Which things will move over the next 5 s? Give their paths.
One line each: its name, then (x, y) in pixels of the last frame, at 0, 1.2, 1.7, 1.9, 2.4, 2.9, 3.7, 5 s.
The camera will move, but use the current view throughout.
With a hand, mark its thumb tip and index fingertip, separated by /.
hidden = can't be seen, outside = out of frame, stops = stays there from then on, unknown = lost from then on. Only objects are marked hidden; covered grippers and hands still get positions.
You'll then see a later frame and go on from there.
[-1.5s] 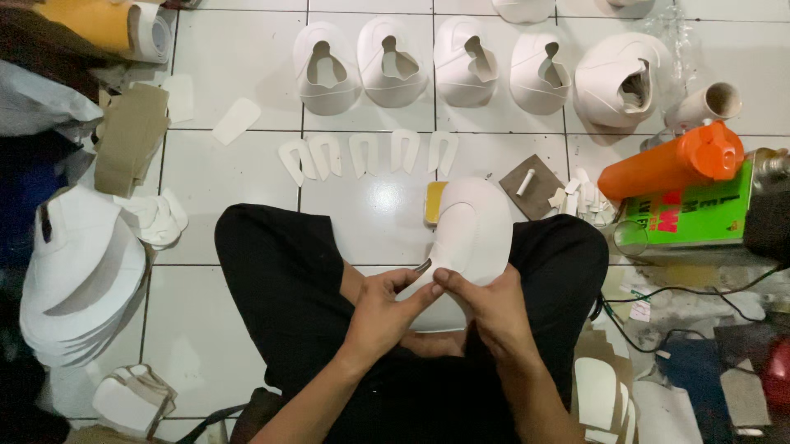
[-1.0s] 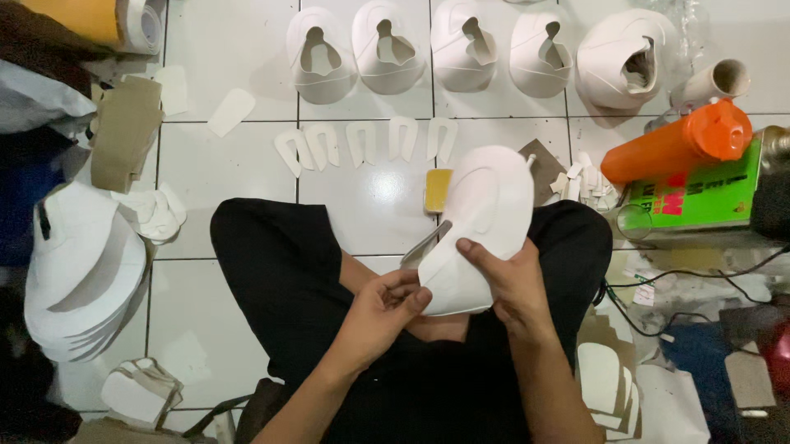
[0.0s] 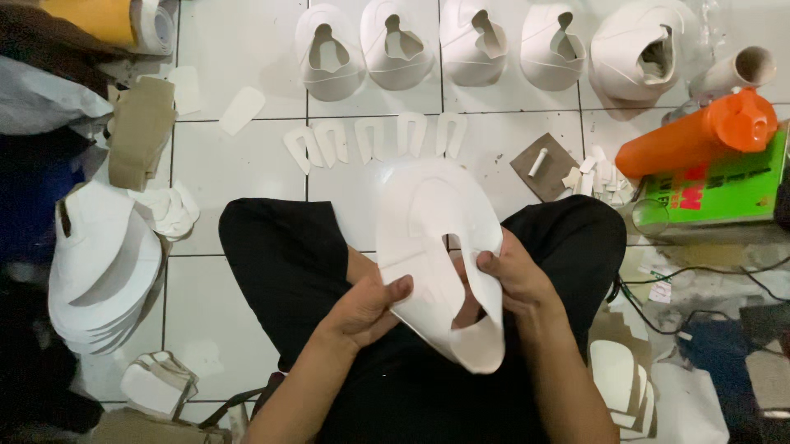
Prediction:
white shoe upper: (438, 257) (406, 235) (441, 274) (441, 272) (446, 272) (444, 277) (440, 256) (544, 179)
left hand: (424, 281)/(436, 258) (429, 282)/(402, 248) (427, 310)/(421, 272) (422, 299)/(418, 286) (421, 308)/(420, 286) (433, 294)/(441, 264) (454, 284)/(449, 263) (379, 206)/(415, 220)
right hand: (475, 253)/(456, 235) (438, 297)/(443, 292) (463, 305)/(464, 280) (465, 305)/(474, 285) (465, 304)/(469, 283) (452, 300)/(452, 277) (463, 249)/(464, 239) (582, 154)/(600, 139)

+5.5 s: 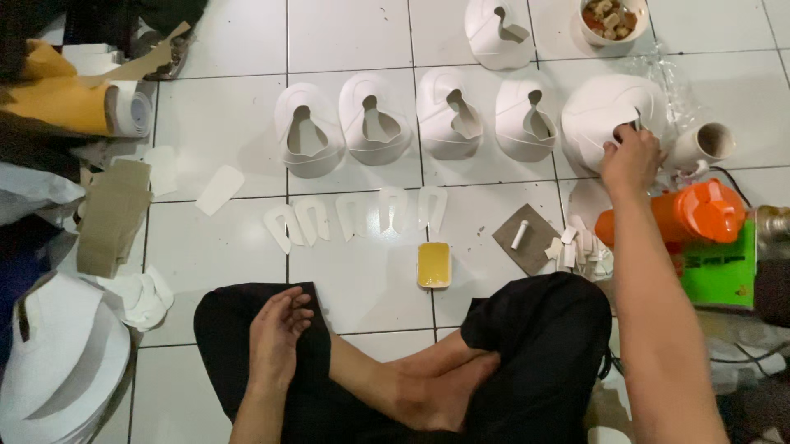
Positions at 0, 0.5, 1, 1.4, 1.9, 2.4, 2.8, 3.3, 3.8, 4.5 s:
white shoe upper: (309, 130) (309, 130) (309, 130) (309, 130) (311, 125) (342, 208) (440, 404) (459, 421) (422, 410) (399, 372)
white U-shaped eyestay piece: (283, 226) (279, 225) (253, 224) (359, 357) (483, 415) (552, 407) (527, 408) outside outside outside
left hand: (289, 305)/(300, 297) (269, 226)/(259, 212) (239, 230)/(239, 227) (376, 344)/(387, 336) (331, 178)/(326, 144) (309, 300)/(310, 287) outside outside outside/(392, 387) (395, 412)/(401, 371)
right hand: (611, 148)/(614, 138) (515, 267)/(520, 259) (469, 324)/(467, 319) (388, 381)/(360, 320) (488, 416)/(485, 402) (572, 386)/(558, 396) (554, 383)/(538, 390) outside outside outside

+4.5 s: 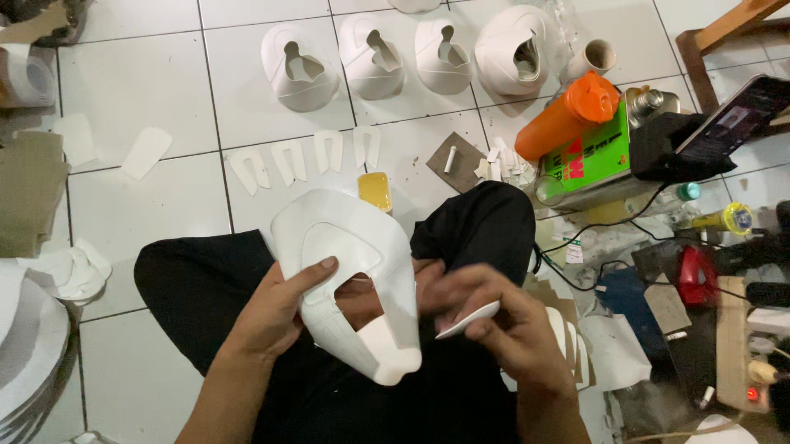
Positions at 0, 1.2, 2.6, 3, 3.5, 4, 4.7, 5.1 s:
white shoe upper: (349, 281) (363, 256) (378, 269) (374, 276) (361, 291) (389, 268) (377, 284) (380, 280)
white U-shaped eyestay piece: (469, 321) (407, 342) (398, 333) (397, 330) (396, 333) (402, 311) (422, 312) (423, 308)
left hand: (334, 271)/(338, 248) (350, 249)/(366, 252) (372, 288)/(383, 280) (382, 314)/(354, 242) (300, 359)/(361, 328) (362, 323)/(375, 275) (377, 324)/(383, 311) (371, 338)/(373, 321)
right hand: (473, 334)/(461, 331) (404, 343)/(414, 341) (403, 329)/(401, 334) (396, 325)/(393, 328) (393, 335)/(406, 344) (397, 328)/(398, 318) (411, 327)/(410, 320) (407, 322)/(421, 318)

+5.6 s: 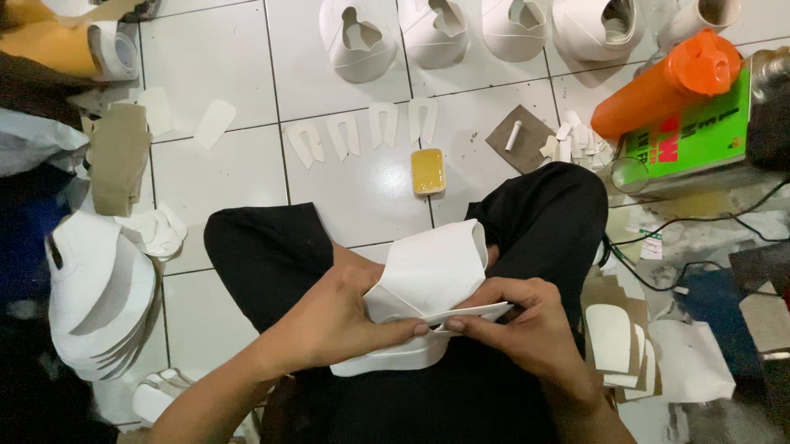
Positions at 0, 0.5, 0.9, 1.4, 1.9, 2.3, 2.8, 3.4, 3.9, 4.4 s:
white shoe upper: (420, 290) (423, 296) (424, 298) (419, 303) (416, 327) (426, 298) (441, 272) (407, 309) (392, 303) (400, 260)
white U-shaped eyestay piece: (469, 313) (462, 322) (451, 328) (445, 329) (447, 333) (451, 311) (452, 300) (432, 310) (431, 291) (429, 271)
left hand: (423, 335)/(426, 305) (428, 339)/(417, 323) (426, 350)/(430, 324) (422, 353)/(431, 320) (434, 342)/(433, 288) (454, 321)/(440, 301) (438, 320)/(439, 278) (417, 301)/(418, 269) (380, 254)/(393, 258) (418, 289)/(424, 266)
right hand: (452, 331)/(462, 323) (461, 332)/(483, 332) (460, 328)/(490, 335) (460, 322)/(469, 312) (542, 280)/(476, 288) (454, 299)/(458, 269) (443, 296)/(461, 254) (432, 351)/(438, 317) (443, 337)/(430, 303) (431, 303)/(430, 259)

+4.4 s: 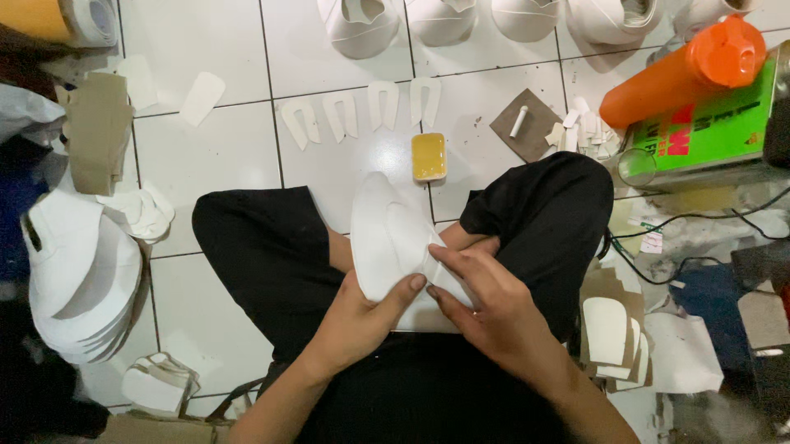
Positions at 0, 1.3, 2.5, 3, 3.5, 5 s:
white shoe upper: (401, 257) (395, 250) (402, 251) (400, 260) (401, 246) (378, 238)
white U-shaped eyestay piece: (432, 269) (429, 285) (440, 296) (448, 301) (449, 297) (426, 267)
left hand: (420, 288)/(426, 262) (405, 283)/(403, 310) (414, 264)/(402, 255) (422, 279)/(398, 250) (428, 276)/(397, 241) (389, 233)/(397, 245)
right hand: (433, 302)/(433, 257) (443, 313)/(432, 279) (433, 273)/(441, 266) (438, 287)/(443, 274) (441, 288)/(447, 274) (436, 302)/(420, 280)

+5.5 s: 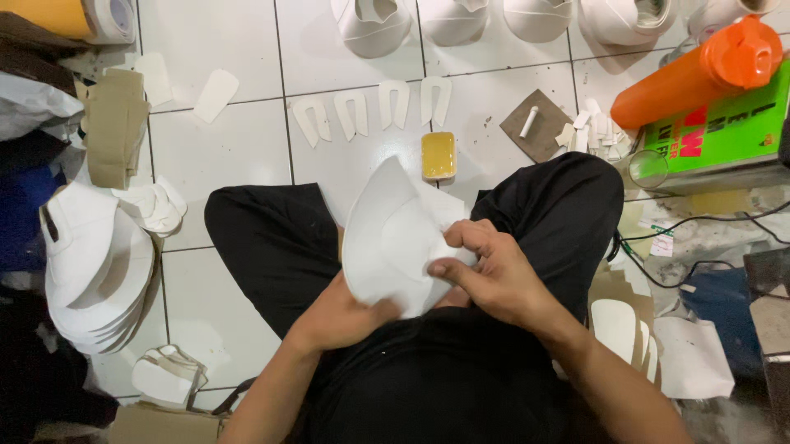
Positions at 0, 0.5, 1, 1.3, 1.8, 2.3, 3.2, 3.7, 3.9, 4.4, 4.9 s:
white shoe upper: (397, 241) (411, 236) (424, 239) (432, 247) (435, 251) (437, 245) (440, 252) (428, 261) (440, 284) (474, 227) (460, 224)
white U-shaped eyestay piece: (432, 253) (430, 244) (427, 243) (432, 244) (435, 248) (440, 248) (408, 271) (404, 282) (435, 290) (432, 229) (427, 240)
left hand: (403, 311)/(402, 254) (410, 279)/(425, 247) (431, 262)/(408, 225) (402, 238)/(385, 218) (401, 258)/(387, 232) (423, 260)/(396, 213) (433, 274)/(421, 242) (404, 235)/(403, 257) (371, 232)/(391, 225) (427, 261)/(435, 253) (449, 261)/(439, 250)
right hand: (433, 274)/(449, 268) (506, 233)/(533, 169) (439, 261)/(453, 237) (447, 259)/(465, 235) (447, 262)/(462, 242) (448, 260)/(468, 237) (443, 299)/(452, 276) (424, 304)/(432, 285) (463, 265)/(455, 256) (561, 180)/(504, 176) (449, 245)/(465, 220)

